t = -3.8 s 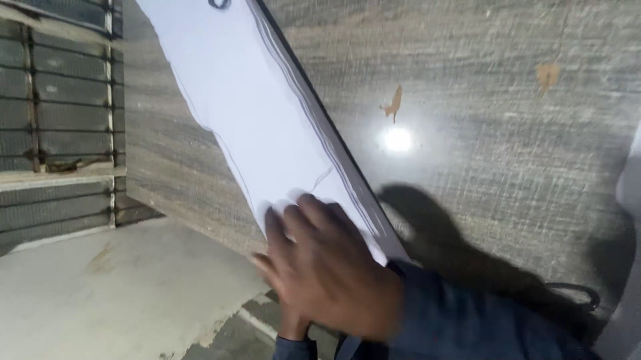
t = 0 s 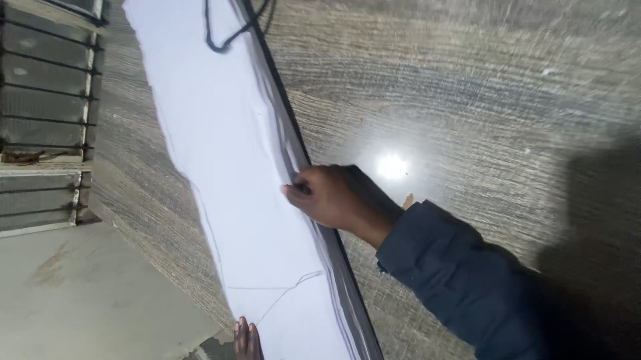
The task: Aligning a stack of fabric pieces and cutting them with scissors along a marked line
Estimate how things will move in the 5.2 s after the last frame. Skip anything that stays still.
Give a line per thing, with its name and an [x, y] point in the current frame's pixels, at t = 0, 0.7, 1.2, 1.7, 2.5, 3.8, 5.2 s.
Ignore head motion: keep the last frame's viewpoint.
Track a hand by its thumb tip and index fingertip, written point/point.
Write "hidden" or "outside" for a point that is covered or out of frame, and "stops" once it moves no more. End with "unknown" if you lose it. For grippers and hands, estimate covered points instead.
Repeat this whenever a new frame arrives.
long narrow stack of white fabric pieces: [232, 170] [179, 257] [189, 293] [183, 295] [143, 307] [195, 314] [221, 307]
left hand: [261, 341]/[252, 328] outside outside [140, 356]/[182, 324] outside/[81, 336] outside outside
right hand: [282, 189]/[314, 197] outside outside outside outside outside outside

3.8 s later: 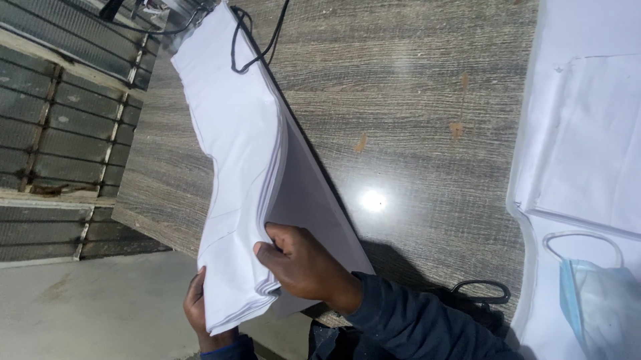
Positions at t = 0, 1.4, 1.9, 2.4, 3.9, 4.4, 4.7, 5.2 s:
long narrow stack of white fabric pieces: [242, 168] [256, 168] [256, 165] [260, 165] [270, 162] [272, 168] [278, 166] [285, 159]
left hand: [213, 283]/[209, 271] [245, 270]/[255, 263] [253, 270]/[264, 260] [262, 268]/[270, 263] [263, 268]/[273, 271] [271, 267]/[279, 271] [272, 266]/[279, 272] [289, 278]/[294, 283]
right hand: [256, 246]/[274, 257] [286, 253]/[305, 261] [288, 255]/[304, 263] [300, 254]/[312, 264] [309, 252]/[324, 261] [312, 252]/[313, 248] [320, 251]/[329, 256] [310, 253]/[319, 254]

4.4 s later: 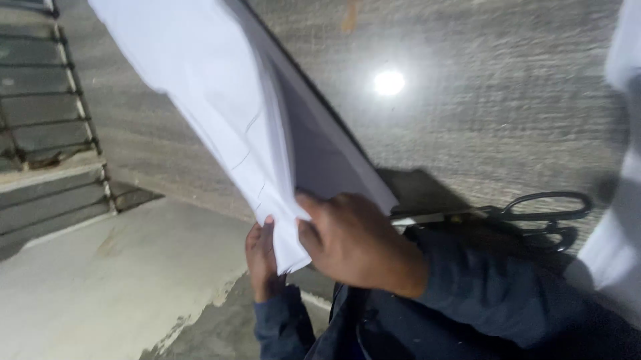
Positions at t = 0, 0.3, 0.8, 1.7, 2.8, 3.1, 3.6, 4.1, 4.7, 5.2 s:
long narrow stack of white fabric pieces: [220, 100] [229, 94] [220, 90] [209, 94] [227, 81] [226, 73] [231, 74] [226, 85] [235, 84] [239, 86]
left hand: [270, 218]/[282, 218] [270, 218]/[281, 220] [278, 257]/[290, 253] [266, 254]/[249, 241] [309, 237]/[305, 210] [314, 233]/[312, 206] [281, 282]/[312, 287] [262, 254]/[264, 227] [281, 247]/[281, 224] [292, 243]/[291, 228]
right hand: [298, 224]/[301, 214] [310, 217]/[325, 221] [298, 220]/[311, 219] [272, 108]/[260, 100] [278, 95]/[273, 68] [292, 156]/[276, 139] [306, 200]/[294, 150] [312, 199]/[296, 201] [326, 183]/[306, 174] [334, 187]/[325, 169]

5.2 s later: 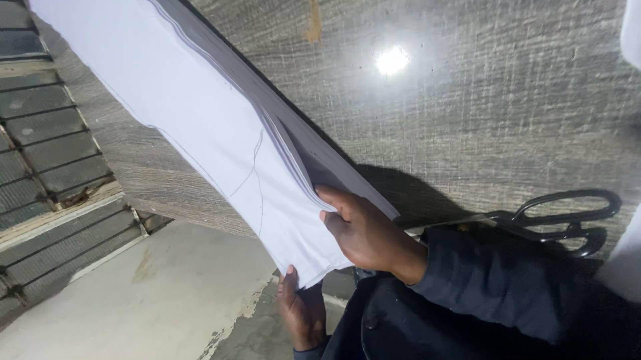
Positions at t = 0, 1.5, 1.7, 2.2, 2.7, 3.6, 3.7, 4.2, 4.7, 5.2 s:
left hand: [292, 268]/[291, 251] [283, 270]/[284, 256] [285, 271]/[285, 258] [292, 266]/[299, 265] [290, 270]/[294, 265] [293, 262]/[300, 253] stops
right hand: [320, 213]/[311, 193] [340, 204]/[365, 222] [341, 209]/[368, 227] [355, 232]/[381, 238] [367, 231]/[393, 245] [379, 219]/[387, 241] [377, 224]/[386, 243] [381, 230]/[388, 231] [370, 242]/[373, 231] [359, 249]/[368, 244]

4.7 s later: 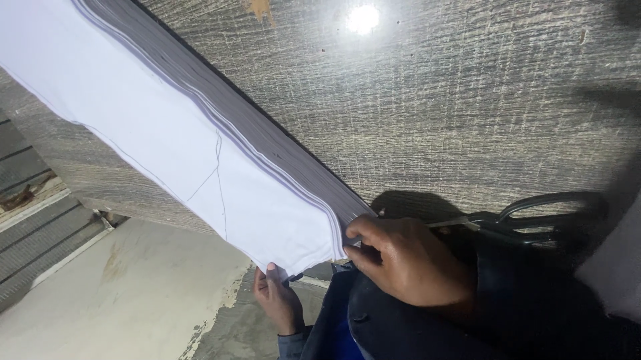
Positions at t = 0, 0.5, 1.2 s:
long narrow stack of white fabric pieces: [155, 120] [155, 126] [139, 164]
left hand: [270, 266]/[274, 253] [270, 267]/[277, 256] [327, 304]/[281, 285]
right hand: [346, 254]/[349, 241] [335, 266]/[344, 259] [306, 312]/[327, 309]

